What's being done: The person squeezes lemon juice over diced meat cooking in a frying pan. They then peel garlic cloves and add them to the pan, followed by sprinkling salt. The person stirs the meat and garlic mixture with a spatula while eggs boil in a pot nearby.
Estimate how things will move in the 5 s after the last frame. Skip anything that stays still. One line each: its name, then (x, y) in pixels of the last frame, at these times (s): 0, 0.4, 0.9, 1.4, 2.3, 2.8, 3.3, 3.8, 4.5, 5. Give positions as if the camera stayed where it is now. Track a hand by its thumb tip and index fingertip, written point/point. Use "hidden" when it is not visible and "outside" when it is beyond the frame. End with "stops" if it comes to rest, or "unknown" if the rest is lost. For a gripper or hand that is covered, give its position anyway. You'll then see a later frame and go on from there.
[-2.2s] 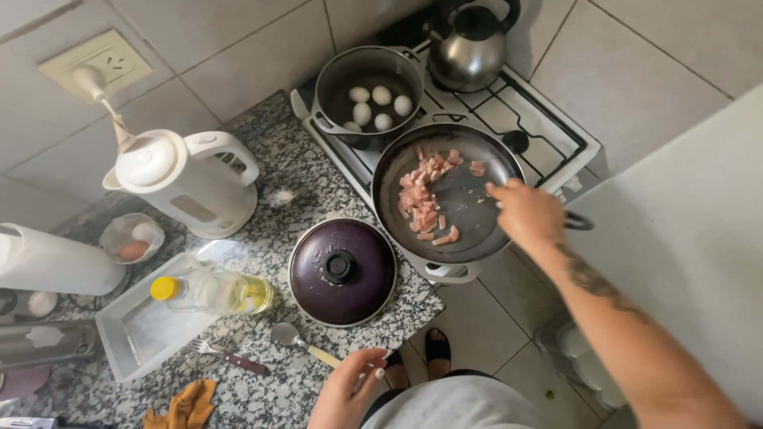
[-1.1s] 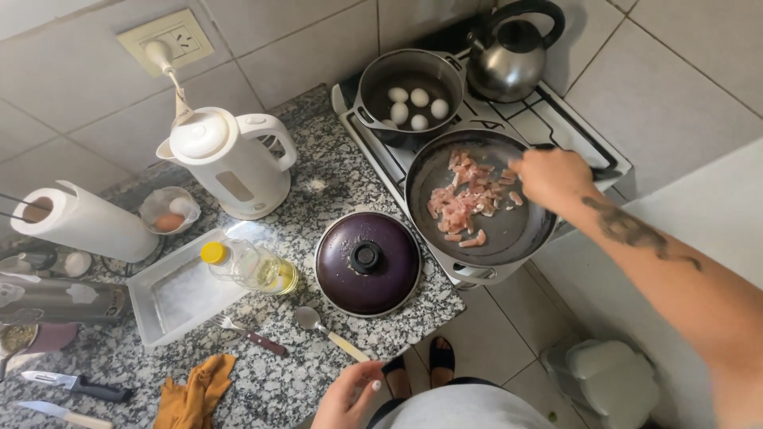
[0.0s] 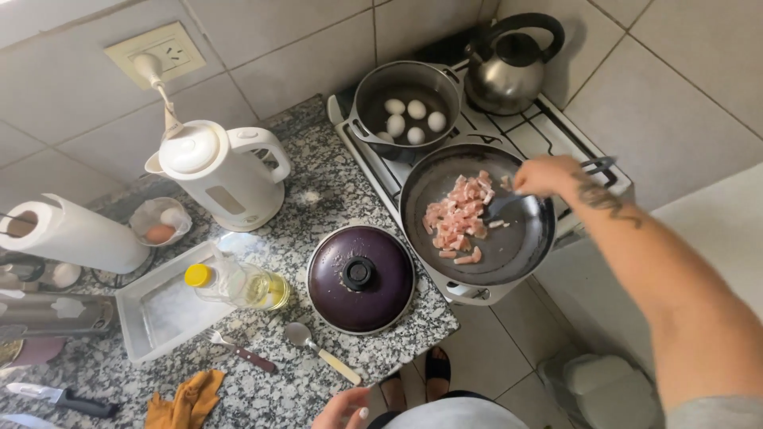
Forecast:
dark slotted spatula: (536, 191) (509, 177) (498, 132) (500, 191) (624, 279) (631, 239) (578, 196) (504, 196) (572, 228) (287, 381)
left hand: (367, 400)/(371, 391) (366, 404)/(369, 391) (365, 410)/(369, 393) (364, 407)/(370, 392) (374, 396)/(378, 384) (369, 393)/(373, 379) (366, 399)/(371, 385) (374, 399)/(377, 384) (401, 418)/(403, 399) outside
right hand: (521, 188)/(517, 197) (497, 174)/(481, 187) (488, 153)/(480, 158) (507, 203)/(484, 208) (596, 285)/(555, 260) (616, 244)/(574, 236) (555, 191)/(534, 172) (492, 191)/(460, 179) (586, 238)/(573, 223) (325, 392)/(307, 372)

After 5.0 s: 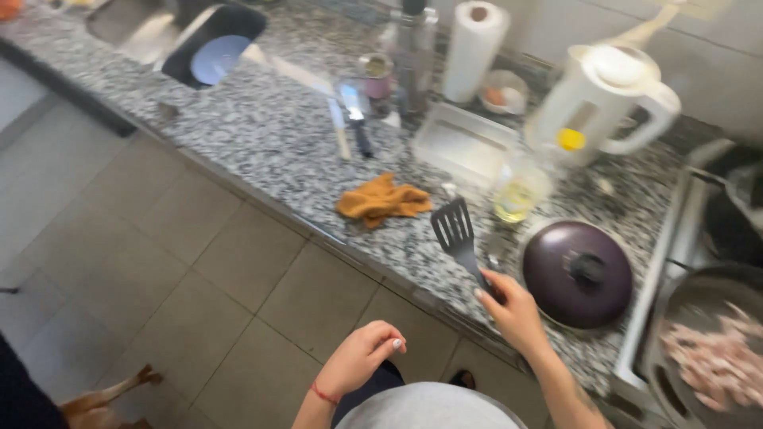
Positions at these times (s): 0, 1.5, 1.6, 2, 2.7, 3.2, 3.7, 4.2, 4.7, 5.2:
right hand: (484, 294)/(484, 271) outside outside outside outside outside outside outside outside outside

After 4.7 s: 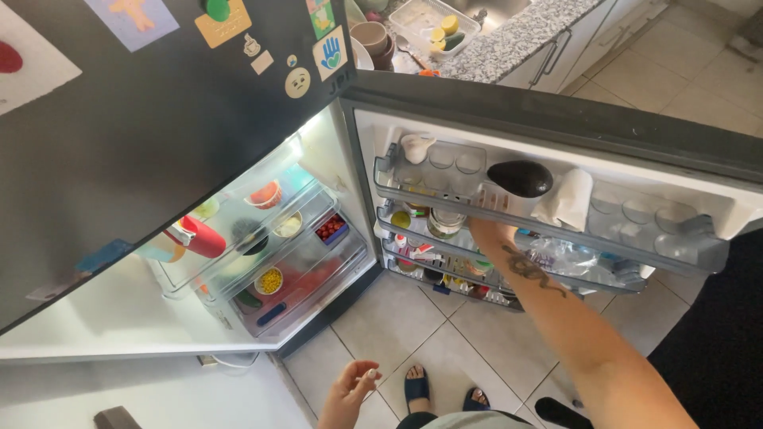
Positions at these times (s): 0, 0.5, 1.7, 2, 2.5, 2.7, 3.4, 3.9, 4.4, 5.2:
dark gray refrigerator door: (531, 209) (531, 209) (532, 234) (539, 307) (542, 243) (542, 233) (553, 322) (314, 247) (314, 247) hidden
garlic clove: hidden hidden hidden hidden hidden hidden hidden hidden (714, 112) outside
left hand: (373, 368)/(379, 368) (388, 350)/(394, 349) outside outside outside outside outside unknown
right hand: (475, 216)/(479, 193) (469, 221)/(480, 202) (761, 199)/outside (722, 306)/(737, 296) outside/(758, 168) outside/(755, 157) outside outside/(753, 284) (732, 113)/(721, 106) outside

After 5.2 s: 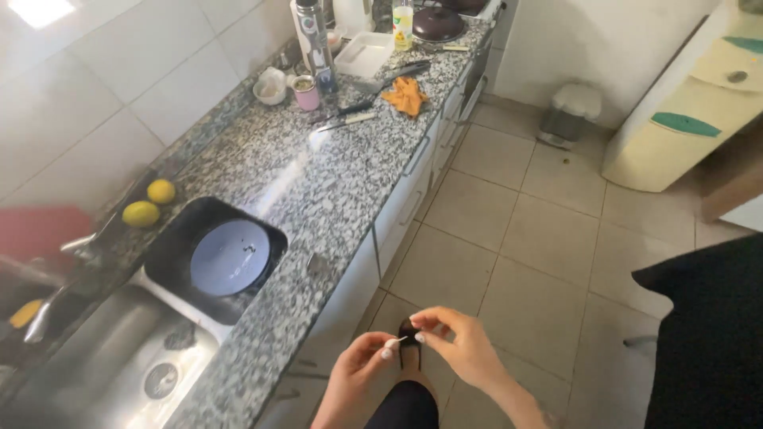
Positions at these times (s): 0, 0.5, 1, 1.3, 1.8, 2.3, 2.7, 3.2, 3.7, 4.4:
dark slotted spatula: (384, 83) (384, 83) (384, 83) (384, 83) (384, 83) (384, 83) (384, 83) (384, 79) (372, 71) (382, 16)
garlic clove: (399, 340) (439, 153) (464, 39) outside outside outside (431, 12) hidden hidden outside
small knife with pale wooden handle: (345, 120) (355, 75) outside outside outside outside outside (446, 7) (442, 1) outside
orange cloth: (405, 95) (405, 95) (418, 58) (408, 16) stops
black-handled knife: (341, 112) (341, 112) (341, 112) (341, 112) (341, 112) (341, 112) (341, 112) (341, 112) (349, 84) (369, 17)
right hand: (418, 332)/(411, 323) (359, 114)/(350, 108) (419, 72)/(412, 81) outside outside outside (458, 9)/(461, 12) (452, 58)/(444, 53) (447, 56)/(442, 56) (447, 13)/(442, 15)

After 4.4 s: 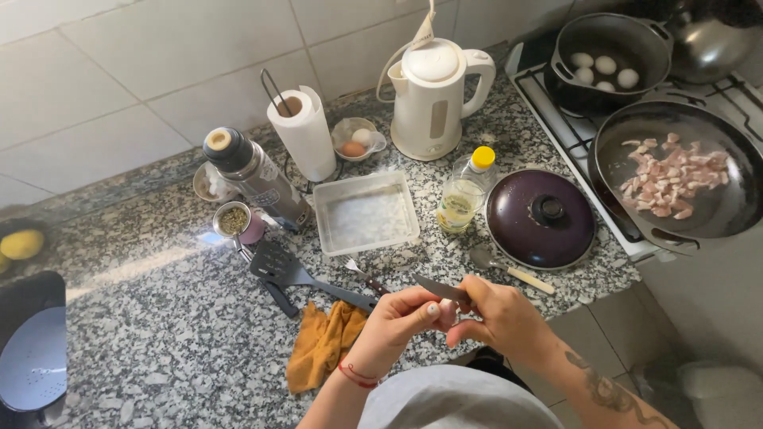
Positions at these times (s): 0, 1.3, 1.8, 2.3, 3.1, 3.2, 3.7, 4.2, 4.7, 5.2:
garlic clove: (446, 307) (452, 301) (454, 292) (450, 288) (450, 292) (450, 291) (449, 290) (427, 271) (437, 277) (451, 290)
small knife with pale wooden handle: (452, 293) (457, 292) (462, 283) (458, 278) (464, 284) (462, 283) (465, 288) (466, 300) (489, 258) (462, 282)
left hand: (441, 306)/(451, 310) (447, 298)/(457, 287) (452, 296)/(450, 284) (448, 296)/(444, 281) (457, 302)/(452, 283) (457, 299)/(454, 284) (455, 294)/(454, 282) (437, 277)/(430, 266) (440, 287)/(436, 264) (456, 301)/(450, 286)
right hand: (452, 343)/(472, 307) (463, 314)/(477, 305) (469, 298)/(478, 307) (464, 297)/(451, 304) (467, 298)/(480, 309) (466, 295)/(479, 309) (470, 296)/(487, 310) (470, 307)/(479, 317) (485, 266)/(488, 265) (464, 302)/(478, 303)

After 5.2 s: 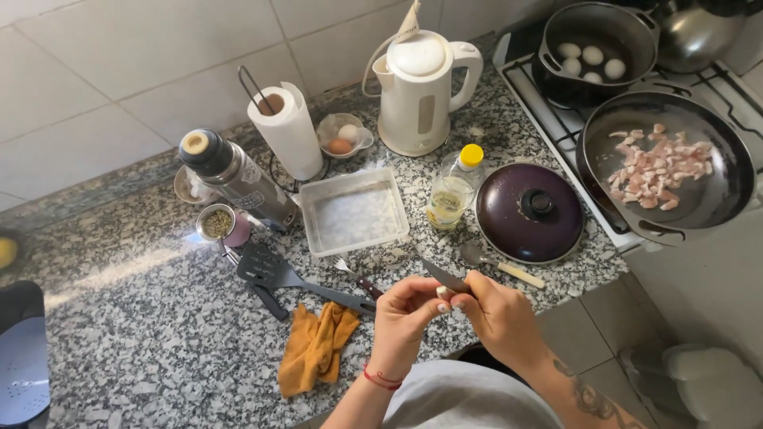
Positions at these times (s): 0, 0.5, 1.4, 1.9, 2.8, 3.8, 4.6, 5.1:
garlic clove: (442, 291) (444, 294) (454, 296) (470, 295) (482, 362) (462, 290) (514, 296) (530, 306)
small knife with pale wooden handle: (453, 281) (451, 288) (459, 286) (466, 278) (467, 289) (476, 280) (525, 287) (530, 292)
left hand: (448, 302)/(442, 287) (452, 303)/(442, 296) (457, 306)/(449, 288) (482, 301)/(462, 292) (489, 363)/(472, 358) (465, 297)/(455, 282) (517, 301)/(502, 295) (535, 313)/(520, 303)
right hand: (456, 302)/(470, 303) (460, 299)/(477, 313) (465, 300)/(465, 311) (478, 287)/(496, 299) (478, 292)/(512, 294) (478, 295)/(489, 293) (532, 304)/(538, 301) (542, 310)/(542, 311)

